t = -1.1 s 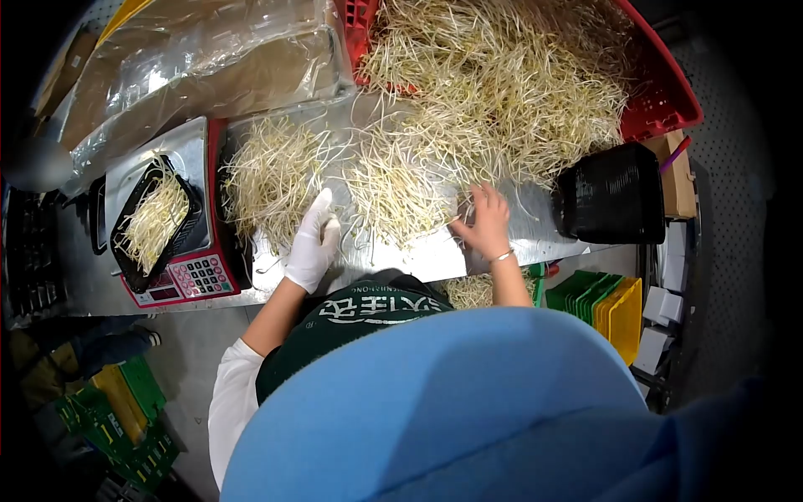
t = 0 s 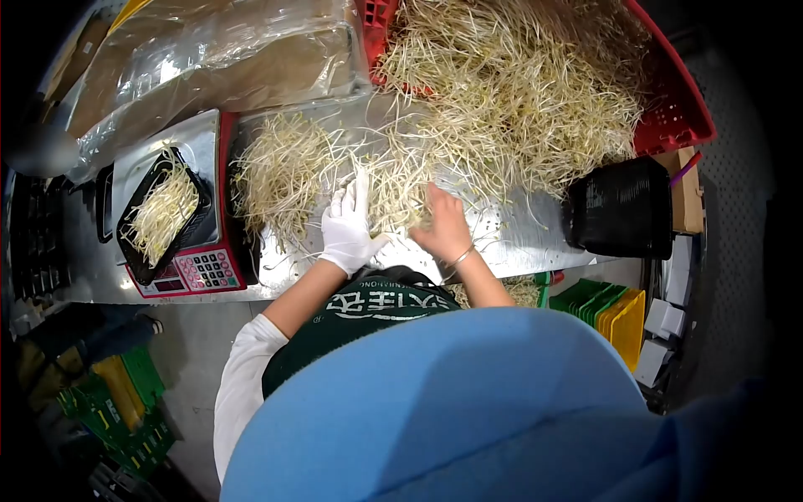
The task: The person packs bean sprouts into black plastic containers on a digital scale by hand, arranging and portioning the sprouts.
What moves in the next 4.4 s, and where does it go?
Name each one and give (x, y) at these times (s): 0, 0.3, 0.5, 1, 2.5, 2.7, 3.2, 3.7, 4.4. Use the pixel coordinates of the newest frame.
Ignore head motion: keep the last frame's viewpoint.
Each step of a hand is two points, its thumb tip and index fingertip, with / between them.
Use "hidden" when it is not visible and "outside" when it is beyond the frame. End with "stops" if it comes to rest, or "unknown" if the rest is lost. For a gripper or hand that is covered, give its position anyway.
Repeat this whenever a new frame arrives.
bunch of bean sprouts: (397, 195) (419, 175) (351, 185) (304, 184) (279, 189) (281, 175) stops
small handful of loose bean sprouts: hidden hidden hidden hidden (371, 190) (371, 190) (371, 190) (365, 214) (373, 200)
left hand: (377, 217)/(358, 172) (316, 202)/(308, 173) (349, 199)/(335, 179) (303, 210)/(295, 178) (265, 216)/(264, 201) (261, 211)/(262, 200) (267, 194)/(249, 158) (379, 146)/(369, 111) (359, 214)/(367, 185)
right hand: (413, 227)/(433, 186) (439, 195)/(440, 169) (359, 214)/(367, 182) (433, 199)/(435, 172) (401, 200)/(403, 198) (493, 281)/(493, 279) (420, 203)/(434, 170) (418, 134)/(406, 109) (386, 215)/(379, 189)

